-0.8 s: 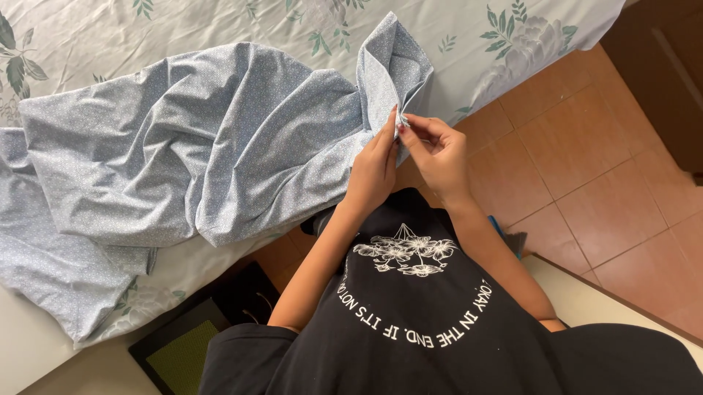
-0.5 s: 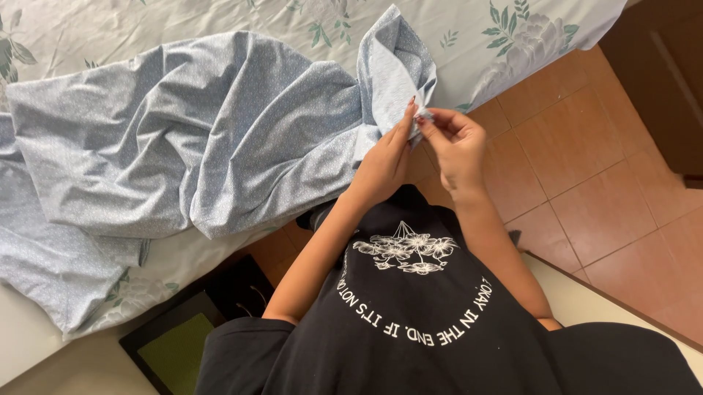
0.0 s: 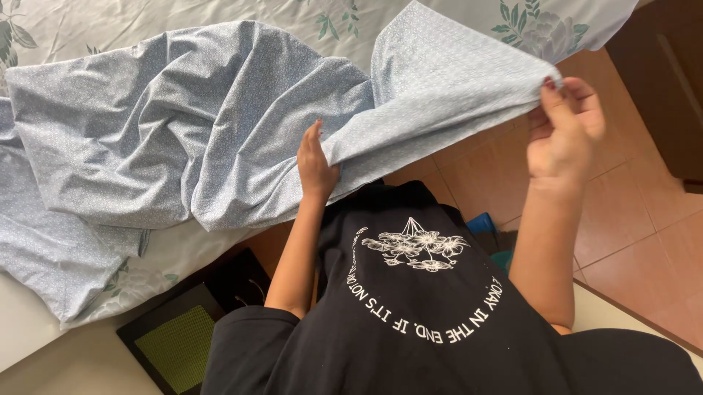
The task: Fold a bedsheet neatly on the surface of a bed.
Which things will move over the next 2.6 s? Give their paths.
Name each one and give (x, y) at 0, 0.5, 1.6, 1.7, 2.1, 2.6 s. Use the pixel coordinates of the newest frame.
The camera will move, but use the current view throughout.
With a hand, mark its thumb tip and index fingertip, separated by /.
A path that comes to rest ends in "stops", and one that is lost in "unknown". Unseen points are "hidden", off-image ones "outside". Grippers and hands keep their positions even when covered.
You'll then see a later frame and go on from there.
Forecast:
light blue patterned bedsheet: (233, 129) (230, 129) (235, 137) (231, 138) (205, 132) (213, 114)
left hand: (329, 159)/(314, 121) (284, 166)/(290, 161) (282, 182)/(287, 183) (258, 175)/(263, 174) (195, 156)/(184, 138) (211, 143)/(201, 114)
right hand: (547, 89)/(563, 83) (646, 61)/(660, 67) (666, 74)/(674, 76) (673, 88)/(677, 93) outside (652, 101)/(670, 109)

